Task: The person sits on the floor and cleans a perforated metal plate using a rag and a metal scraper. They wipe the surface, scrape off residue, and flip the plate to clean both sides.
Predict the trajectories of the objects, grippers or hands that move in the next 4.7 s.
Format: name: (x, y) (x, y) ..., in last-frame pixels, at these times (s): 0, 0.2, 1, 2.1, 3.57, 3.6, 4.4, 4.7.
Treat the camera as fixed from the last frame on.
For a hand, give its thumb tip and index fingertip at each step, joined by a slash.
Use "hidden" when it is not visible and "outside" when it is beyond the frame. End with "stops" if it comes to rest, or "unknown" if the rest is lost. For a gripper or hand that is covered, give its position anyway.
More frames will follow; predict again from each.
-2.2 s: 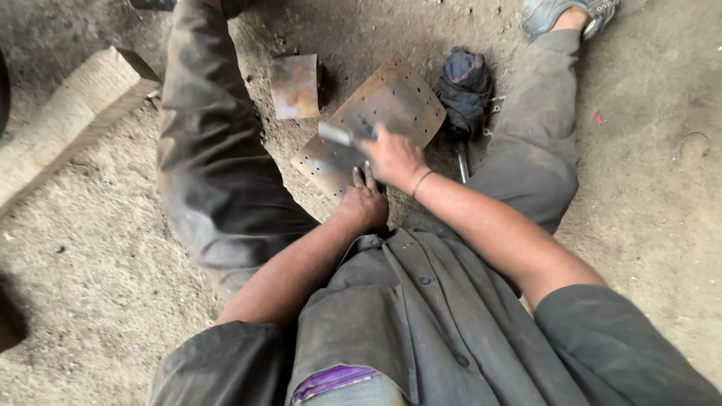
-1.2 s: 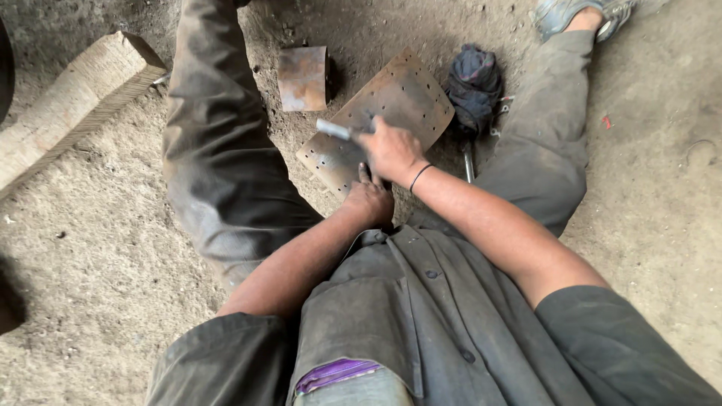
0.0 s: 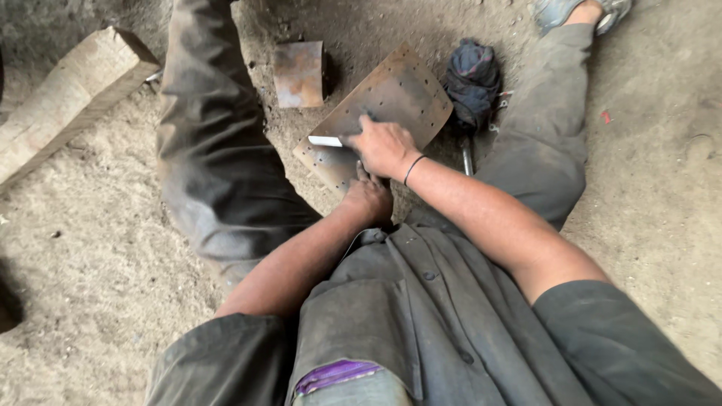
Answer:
thin metal scraper blade: (337, 141) (336, 140) (334, 141) (346, 153) (337, 159) (336, 157) (325, 155) (327, 163)
right hand: (359, 153)/(347, 150) (359, 154)/(356, 155) (361, 158)/(344, 147) (369, 162)/(351, 152) (360, 161)/(347, 159) (358, 158)/(347, 156) (347, 161)/(337, 159) (339, 159)/(345, 154)

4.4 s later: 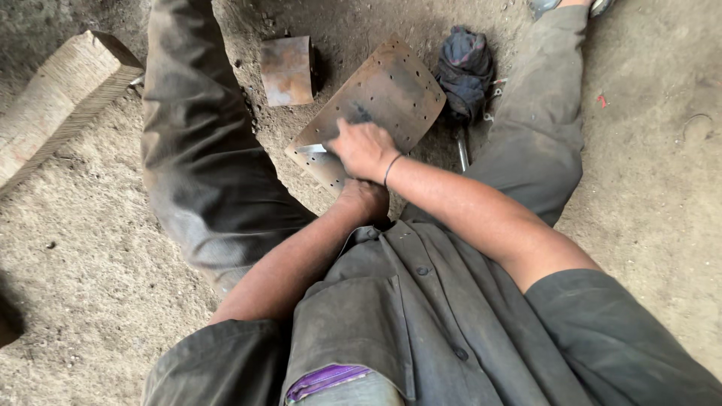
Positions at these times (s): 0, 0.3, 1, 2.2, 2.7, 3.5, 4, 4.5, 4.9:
curved perforated rusty metal plate: (367, 115) (367, 113) (368, 113) (377, 122) (373, 121) (376, 126) (382, 133) (422, 151) (414, 151)
thin metal scraper blade: (320, 148) (323, 155) (323, 143) (376, 140) (391, 130) (378, 144) (441, 129) (460, 121) (452, 134)
left hand: (387, 221)/(379, 195) (387, 224)/(378, 198) (387, 224)/(375, 196) (382, 213)/(376, 174) (381, 218)/(375, 178) (379, 221)/(376, 175) (363, 130)/(350, 111) (405, 214)/(395, 189) (413, 160)/(395, 138)
right hand: (343, 152)/(333, 151) (335, 151)/(341, 145) (343, 148)/(340, 147) (387, 158)/(382, 142) (393, 156)/(392, 143) (385, 154)/(382, 144) (426, 137)/(432, 137) (456, 125)/(462, 131) (437, 139)/(437, 150)

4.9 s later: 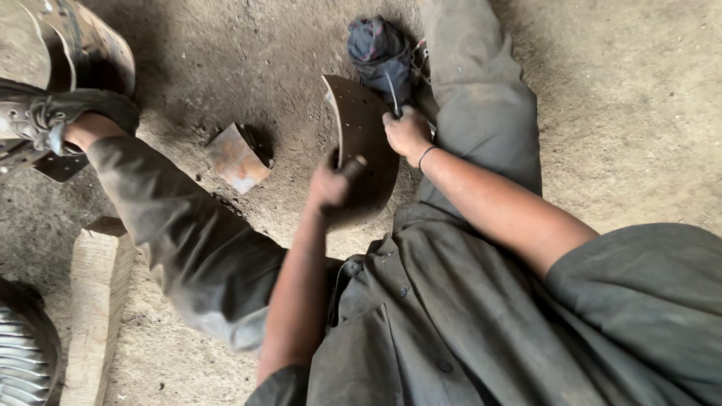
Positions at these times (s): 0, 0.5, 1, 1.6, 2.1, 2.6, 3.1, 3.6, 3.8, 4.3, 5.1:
curved perforated rusty metal plate: (363, 150) (349, 154) (249, 185) (242, 144) (254, 142) (247, 180) (249, 189) (262, 193) stops
thin metal scraper blade: (395, 101) (382, 112) (240, 112) (235, 70) (241, 56) (318, 146) (320, 201) (334, 199) (348, 170) (341, 159) (334, 165)
left hand: (363, 162)/(343, 149) (321, 145)/(332, 148) (248, 190)/(272, 167) (243, 207)/(252, 197) (194, 90)/(176, 90) (166, 204)/(186, 219) (175, 219)/(195, 228) (188, 219)/(204, 233) stops
right hand: (384, 117)/(394, 122) (364, 126)/(368, 134) (248, 150)/(272, 125) (239, 99)/(268, 87) (241, 87)/(269, 70) (333, 163)/(342, 164) (335, 207)/(347, 194) (351, 204)/(361, 195) (361, 178)/(374, 179) (353, 158)/(362, 163) (348, 184)/(329, 158)

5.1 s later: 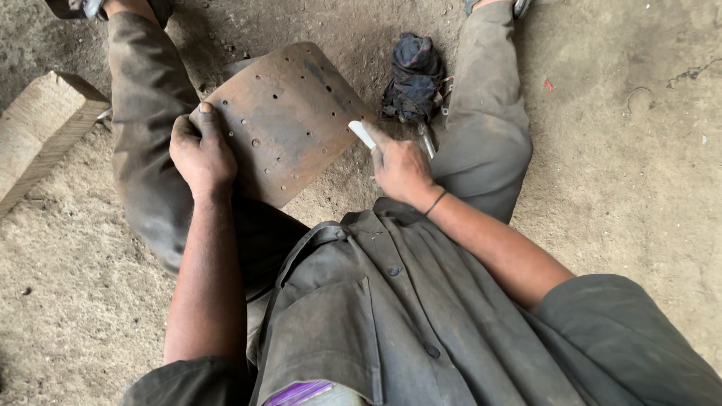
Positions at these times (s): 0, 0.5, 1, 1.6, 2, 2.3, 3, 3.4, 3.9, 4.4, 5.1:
thin metal scraper blade: (365, 136) (351, 153) (348, 158) (340, 156) (356, 135) (345, 141) (357, 121) (320, 90) (311, 67) (305, 84) (307, 81)
right hand: (369, 159)/(364, 128) (362, 164)/(354, 128) (366, 168)/(356, 125) (359, 163)/(353, 149) (362, 161)/(361, 149) (354, 158)/(355, 155) (364, 129)/(350, 107) (334, 95)/(321, 78) (316, 78)/(299, 64) (313, 87)/(301, 72) (311, 92)/(302, 83)

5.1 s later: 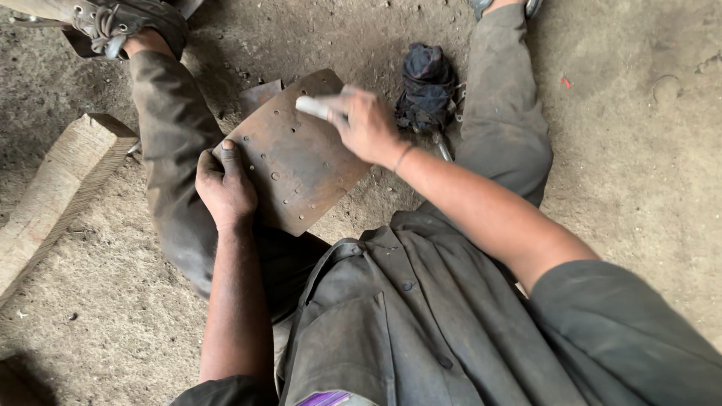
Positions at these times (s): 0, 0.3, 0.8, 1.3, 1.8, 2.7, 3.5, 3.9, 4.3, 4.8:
thin metal scraper blade: (320, 109) (320, 131) (316, 121) (321, 115) (318, 127) (302, 133) (298, 118) (293, 130) (297, 112) (298, 107)
right hand: (326, 119)/(316, 112) (323, 132)/(308, 127) (330, 125)/(321, 113) (331, 126)/(319, 112) (321, 142)/(307, 126) (309, 136)/(308, 129) (302, 133)/(304, 131) (299, 131)/(301, 125) (301, 130)/(302, 125) (299, 125)/(306, 128)

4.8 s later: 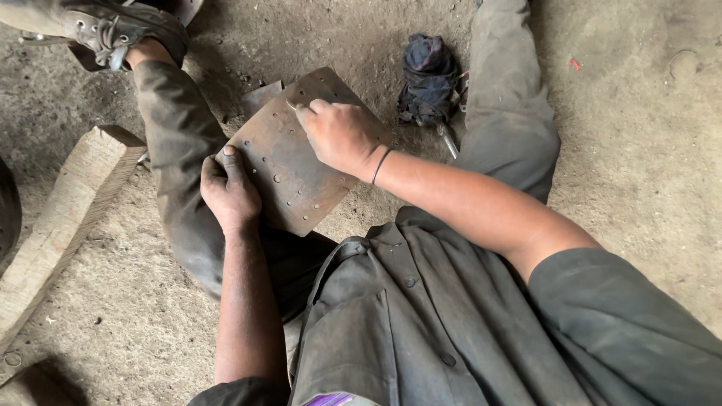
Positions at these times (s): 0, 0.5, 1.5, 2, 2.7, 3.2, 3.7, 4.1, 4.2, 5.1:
thin metal scraper blade: (297, 108) (299, 103) (305, 105) (311, 84) (309, 87) (322, 80) (326, 93) (322, 90) (317, 96) (298, 124)
right hand: (298, 127)/(307, 129) (302, 120)/(304, 119) (324, 106)/(309, 98) (323, 102)/(312, 95) (323, 98)/(316, 101) (330, 95)/(325, 99) (341, 91)/(328, 85) (330, 96)/(323, 100) (332, 105)/(328, 109) (316, 124)/(312, 120)

